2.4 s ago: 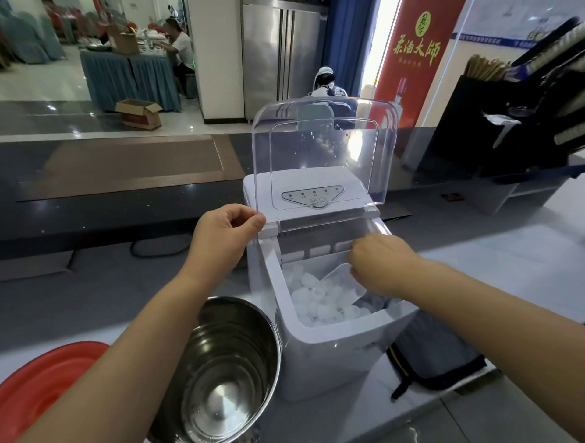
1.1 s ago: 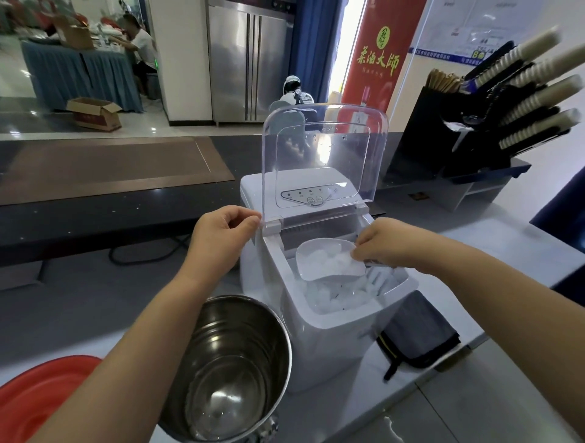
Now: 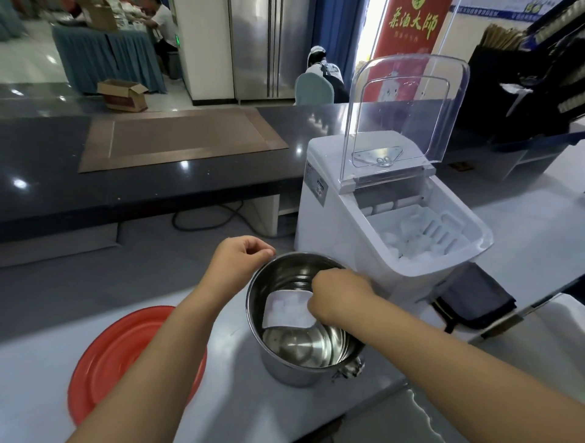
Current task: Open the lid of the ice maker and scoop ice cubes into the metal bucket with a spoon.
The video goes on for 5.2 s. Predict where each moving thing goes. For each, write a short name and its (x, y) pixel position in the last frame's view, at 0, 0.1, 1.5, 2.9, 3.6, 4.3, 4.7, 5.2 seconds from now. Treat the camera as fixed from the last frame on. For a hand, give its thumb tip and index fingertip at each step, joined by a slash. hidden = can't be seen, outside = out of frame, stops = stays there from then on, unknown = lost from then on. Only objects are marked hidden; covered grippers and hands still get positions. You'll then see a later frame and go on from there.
white plastic ice scoop: (290, 310) (284, 315) (411, 199) (426, 232) (412, 241) (406, 240) (410, 238) (416, 225)
left hand: (270, 253)/(276, 255) (272, 255)/(277, 256) (328, 197)/(329, 194) (346, 180)/(347, 175) (349, 180)/(349, 177) (348, 180)/(348, 178) (343, 182)/(348, 175) (313, 200)/(319, 192)
right hand: (321, 295)/(318, 301) (310, 300)/(309, 299) (433, 193)/(452, 197) (438, 209)/(444, 210) (420, 220)/(427, 225) (422, 229)/(434, 234) (437, 232)/(441, 239) (445, 226)/(448, 234)

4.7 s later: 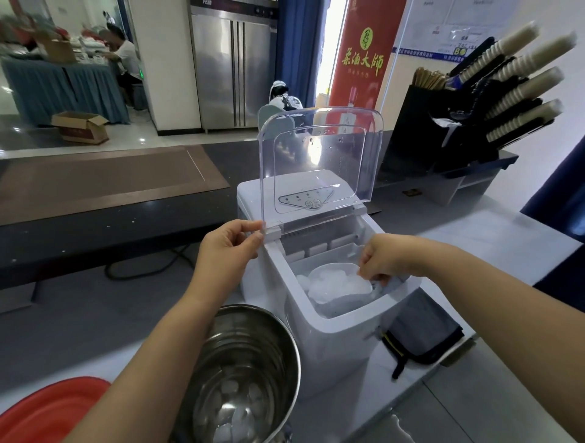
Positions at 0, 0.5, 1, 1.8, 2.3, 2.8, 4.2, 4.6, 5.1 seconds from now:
white plastic ice scoop: (340, 283) (342, 271) (290, 298) (218, 373) (209, 374) (214, 340) (352, 272) (338, 283) (340, 281)
left hand: (261, 232)/(267, 225) (230, 253)/(238, 244) (202, 265)/(210, 263) (192, 321)/(201, 325) (171, 321)/(178, 326) (176, 300)/(180, 299) (272, 243)/(268, 246) (271, 243)/(265, 248) (269, 243)/(262, 252)
right hand: (366, 275)/(369, 283) (370, 271)/(373, 279) (327, 308)/(332, 323) (264, 364)/(270, 378) (235, 355)/(234, 349) (243, 319)/(257, 325) (359, 238)/(355, 239) (343, 262)/(353, 262) (355, 256)/(361, 263)

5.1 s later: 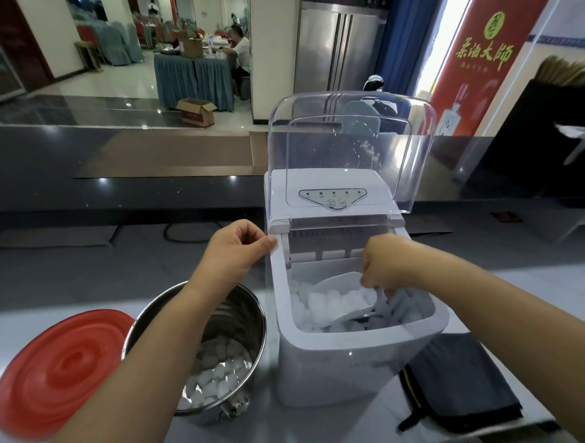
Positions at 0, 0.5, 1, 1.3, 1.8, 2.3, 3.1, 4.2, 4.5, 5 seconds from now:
white plastic ice scoop: (346, 297) (328, 302) (335, 278) (293, 270) (197, 299) (178, 339) (177, 320) (369, 288) (360, 292) (335, 306)
left hand: (274, 236)/(265, 244) (246, 241)/(237, 248) (225, 242)/(218, 248) (203, 244)/(200, 251) (181, 271)/(177, 272) (176, 283)/(175, 283) (183, 270)/(186, 268) (271, 228)/(263, 220) (272, 227)/(271, 216) (274, 228)/(274, 214)
right hand: (371, 273)/(374, 283) (352, 298)/(359, 305) (359, 286)/(371, 296) (317, 281)/(326, 292) (232, 310)/(231, 326) (215, 341)/(209, 350) (202, 308)/(212, 314) (398, 265)/(396, 261) (389, 264)/(389, 271) (358, 293)/(373, 299)

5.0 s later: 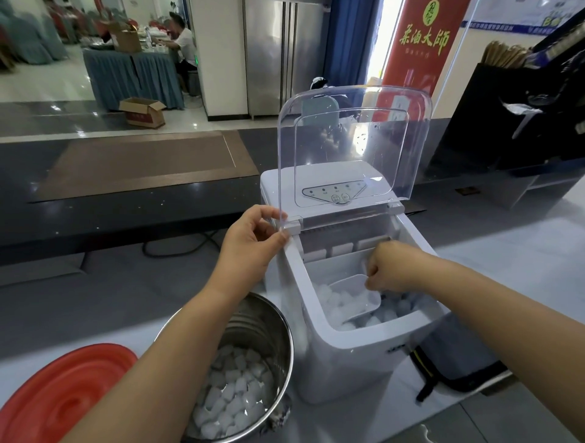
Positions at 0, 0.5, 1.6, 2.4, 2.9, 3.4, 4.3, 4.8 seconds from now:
white plastic ice scoop: (354, 298) (354, 302) (353, 272) (239, 323) (206, 358) (204, 360) (298, 258) (379, 273)
left hand: (287, 230)/(287, 217) (287, 230)/(287, 217) (272, 236)/(274, 225) (183, 267)/(183, 262) (180, 270)/(179, 267) (169, 272)/(168, 268) (237, 256)/(241, 252) (282, 237)/(275, 229)
right hand: (373, 282)/(392, 286) (375, 290)/(386, 295) (385, 277)/(393, 286) (284, 339)/(283, 356) (252, 351)/(244, 367) (233, 345)/(233, 342) (322, 254)/(344, 271) (401, 248)/(411, 252)

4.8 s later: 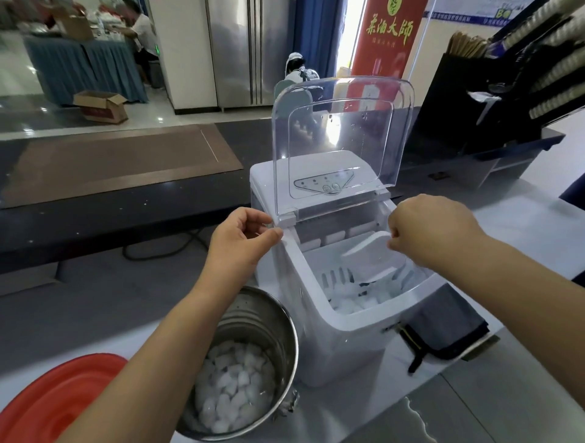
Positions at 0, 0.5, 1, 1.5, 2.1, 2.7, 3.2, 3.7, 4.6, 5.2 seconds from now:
white plastic ice scoop: (373, 258) (357, 271) (337, 290) (338, 281) (342, 265) (301, 258) (227, 311) (205, 363) (219, 343) (285, 246)
left hand: (279, 230)/(271, 222) (283, 221)/(275, 216) (284, 222)/(276, 214) (283, 221)/(276, 214) (279, 224)/(276, 215) (236, 233)/(238, 227) (177, 241)/(179, 239) (164, 252)/(166, 250) (175, 243)/(178, 241) (210, 237)/(215, 235)
right hand: (392, 232)/(402, 236) (369, 240)/(375, 240) (347, 277)/(367, 274) (354, 270)/(374, 274) (361, 260)/(375, 269) (324, 257)/(333, 269) (267, 308)/(278, 320) (247, 347)/(249, 359) (248, 321)/(255, 328) (314, 236)/(326, 250)

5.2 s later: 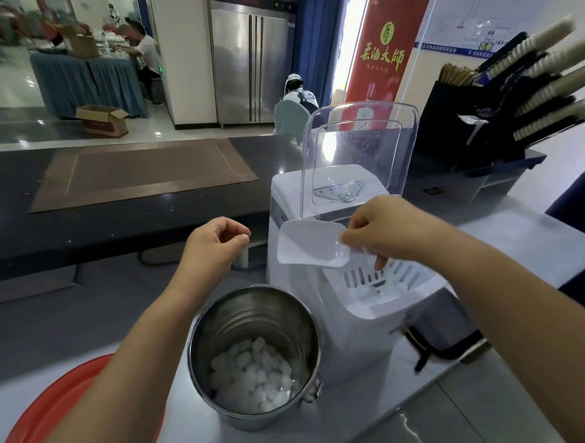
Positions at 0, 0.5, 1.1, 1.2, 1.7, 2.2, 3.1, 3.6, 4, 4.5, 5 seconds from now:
white plastic ice scoop: (314, 244) (395, 254) (396, 255) (398, 259) (398, 272) (397, 275) (395, 278) (370, 294) (363, 289) (367, 270) (350, 266)
left hand: (243, 237)/(249, 234) (300, 237)/(297, 229) (309, 229)/(305, 215) (310, 231)/(306, 214) (309, 230)/(308, 214) (310, 230)/(308, 213) (309, 231)/(307, 213) (309, 231)/(307, 213) (308, 231)/(306, 214) (306, 231)/(306, 212) (266, 238)/(272, 235)
right hand: (339, 235)/(350, 247) (409, 235)/(427, 239) (400, 229)/(393, 229) (396, 234)/(391, 233) (407, 239)/(396, 240) (409, 250)/(396, 245) (417, 257)/(420, 254) (390, 282)/(396, 292) (384, 281)/(393, 285) (391, 266)/(398, 272) (376, 266)/(388, 278)

